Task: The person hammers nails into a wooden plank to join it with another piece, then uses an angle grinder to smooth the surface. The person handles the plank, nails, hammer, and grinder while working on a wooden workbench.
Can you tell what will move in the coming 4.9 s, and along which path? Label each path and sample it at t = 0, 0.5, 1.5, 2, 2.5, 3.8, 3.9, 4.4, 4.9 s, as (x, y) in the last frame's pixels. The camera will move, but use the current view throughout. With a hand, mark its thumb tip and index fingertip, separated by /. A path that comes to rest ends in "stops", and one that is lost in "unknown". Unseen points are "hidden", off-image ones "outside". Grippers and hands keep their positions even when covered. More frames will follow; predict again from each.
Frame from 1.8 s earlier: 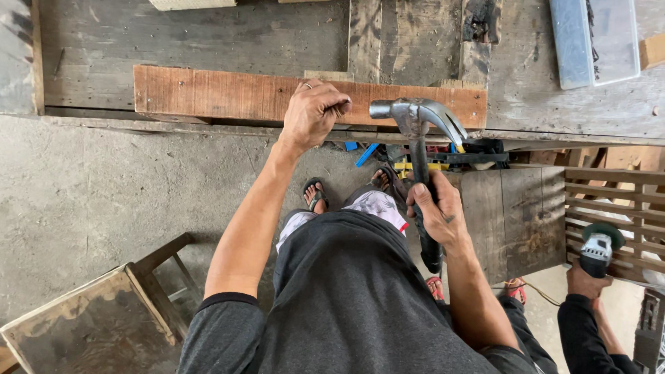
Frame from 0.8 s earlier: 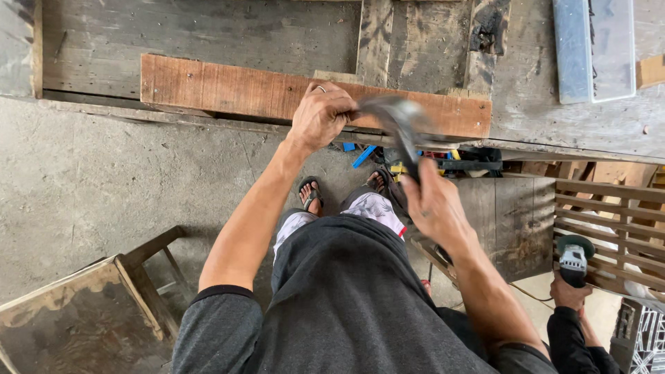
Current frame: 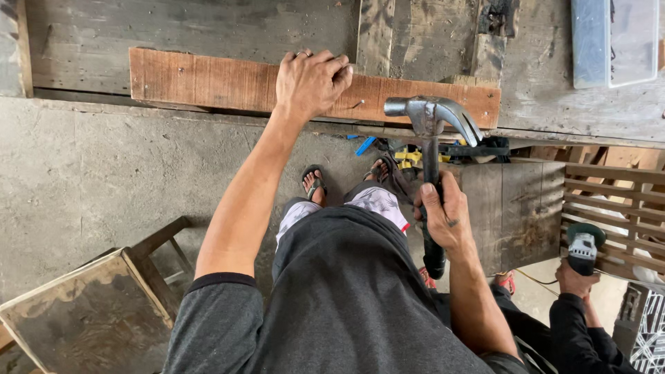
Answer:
claw hammer with black handle: (430, 168) (413, 155) (445, 146) (444, 164) (415, 157) (631, 210) (454, 149) (559, 181) (620, 211)
left hand: (350, 70)/(340, 63) (351, 68)/(340, 68) (349, 67)/(345, 44) (329, 130)/(335, 63) (328, 129)/(336, 63) (328, 130)/(341, 62) (327, 129)/(341, 62) (330, 132)/(344, 62) (327, 127)/(341, 60)
right hand: (424, 182)/(423, 181) (412, 171)/(421, 170) (434, 167)/(433, 163) (436, 183)/(433, 175) (411, 172)/(422, 171) (565, 211)/(560, 171) (433, 156)/(451, 151) (440, 154)/(441, 142) (582, 202)/(558, 149)

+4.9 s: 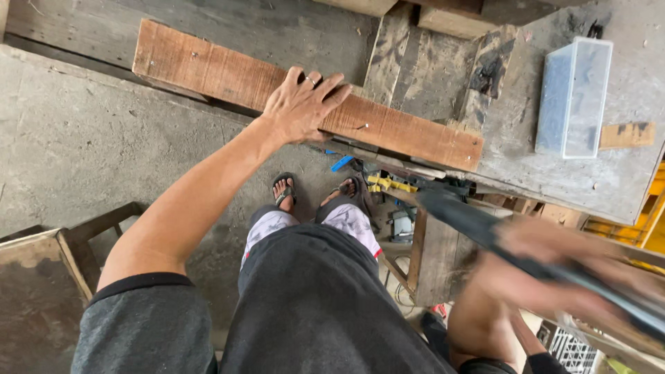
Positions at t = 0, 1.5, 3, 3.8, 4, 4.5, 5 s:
claw hammer with black handle: (577, 276) (368, 194) (547, 321) (412, 185) (408, 196) (410, 211) (402, 193)
left hand: (320, 145)/(346, 86) (280, 135)/(296, 59) (278, 135)/(296, 70) (300, 172)/(308, 73) (310, 131)/(306, 63) (322, 70)/(300, 63) (322, 68)/(302, 62)
right hand: (547, 263)/(534, 215) (360, 213)/(364, 205) (530, 323)/(529, 288) (407, 186)/(398, 191) (406, 197)/(394, 204) (397, 226)/(393, 222) (389, 210)/(395, 209)

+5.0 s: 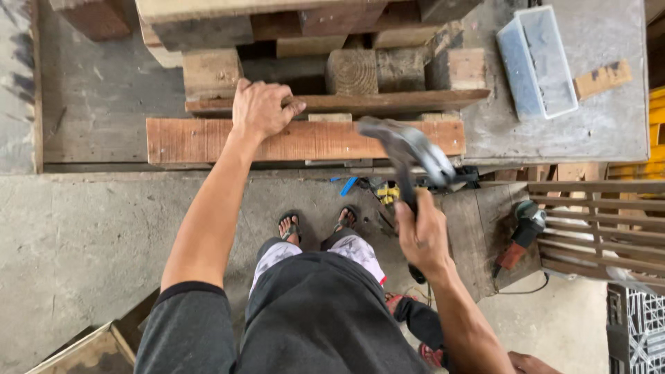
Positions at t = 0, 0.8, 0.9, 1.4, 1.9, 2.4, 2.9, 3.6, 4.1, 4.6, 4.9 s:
claw hammer with black handle: (408, 189) (455, 244) (462, 251) (487, 260) (527, 193) (453, 187) (419, 173) (366, 207) (385, 218) (425, 164) (371, 159)
left hand: (305, 104)/(286, 105) (457, 101)/(451, 101) (514, 92)/(514, 85) (511, 65)/(506, 70) (492, 150)/(487, 143) (304, 123)/(299, 118) (315, 119)/(311, 117) (312, 113)/(307, 110) (315, 118)/(310, 117) (314, 131)/(316, 122) (318, 127)/(315, 123)
right hand: (402, 207)/(407, 205) (444, 242)/(442, 249) (450, 247)/(450, 253) (476, 260)/(474, 265) (510, 202)/(514, 203) (442, 199)/(445, 193) (416, 190)/(413, 186) (368, 215)/(363, 196) (385, 230)/(389, 224) (417, 190)/(414, 166) (369, 169)/(373, 160)

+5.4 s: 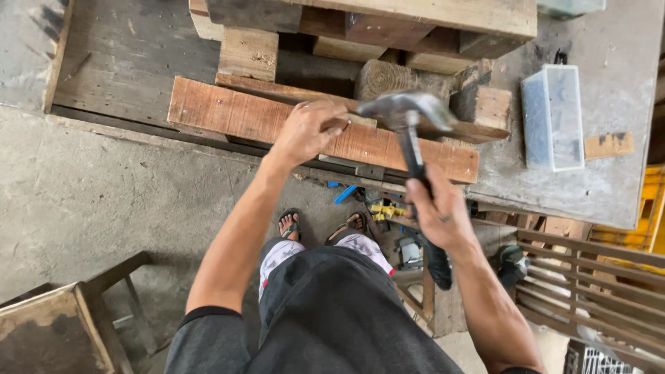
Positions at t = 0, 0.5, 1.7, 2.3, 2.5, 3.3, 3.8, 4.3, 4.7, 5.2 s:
claw hammer with black handle: (417, 171) (398, 169) (374, 196) (400, 196) (410, 194) (418, 162) (400, 175) (415, 165) (618, 199) (396, 172)
left hand: (339, 124)/(341, 112) (300, 104)/(292, 102) (271, 100)/(269, 103) (308, 93)/(301, 96) (310, 107)/(302, 115) (313, 100)/(303, 110) (314, 104)/(306, 112) (314, 100)/(303, 109) (314, 100)/(303, 109) (318, 97)/(309, 105)
right hand: (412, 180)/(413, 183) (398, 170)/(408, 164) (371, 204)/(365, 192) (398, 200)/(387, 202) (400, 204)/(395, 202) (415, 182)/(417, 185) (391, 183)/(401, 190) (412, 166)/(412, 165) (606, 202)/(586, 174) (407, 185)/(416, 172)

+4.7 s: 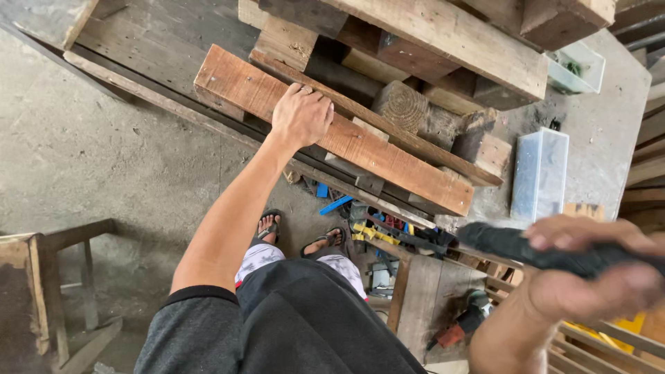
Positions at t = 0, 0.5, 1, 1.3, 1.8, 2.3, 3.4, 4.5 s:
claw hammer with black handle: (613, 260) (396, 194) (412, 182) (377, 249) (542, 217) (455, 188) (389, 184) (375, 189)
right hand: (602, 261)/(585, 231) (402, 209)/(414, 199) (413, 195)/(427, 199) (386, 235)/(399, 227) (481, 251)/(472, 227) (443, 216)/(433, 209) (383, 198)/(382, 202) (368, 198)/(374, 207)

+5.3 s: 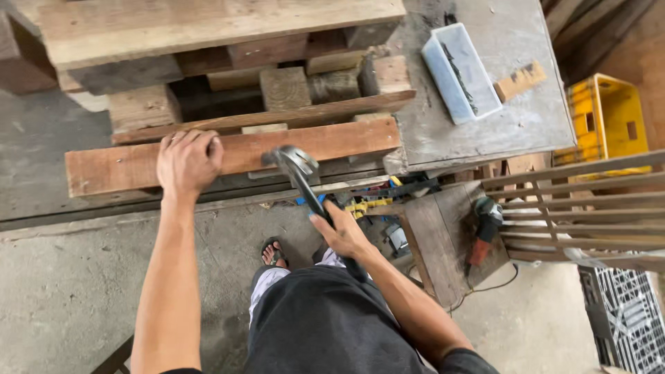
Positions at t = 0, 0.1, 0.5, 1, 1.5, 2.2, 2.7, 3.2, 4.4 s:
claw hammer with black handle: (317, 206) (336, 223) (432, 226) (436, 127) stops
pale plank with three wooden blocks: (270, 112) (270, 112) (270, 112) (270, 112) (270, 112) (270, 112) (276, 107) (279, 104) (320, 72)
left hand: (215, 138)/(214, 136) (215, 140)/(211, 137) (199, 158)/(194, 156) (297, 252)/(290, 257) (231, 340)/(209, 333) (246, 108)/(230, 92) (252, 108)/(243, 112) (255, 108)/(248, 107) (48, 158)/outside
right hand: (315, 219)/(322, 218) (336, 238)/(343, 240) (417, 231)/(421, 238) (429, 153)/(432, 147) (370, 264)/(370, 275) (361, 259)/(357, 272) (371, 246)/(366, 258) (417, 181)/(417, 182) (492, 77)/(515, 51)

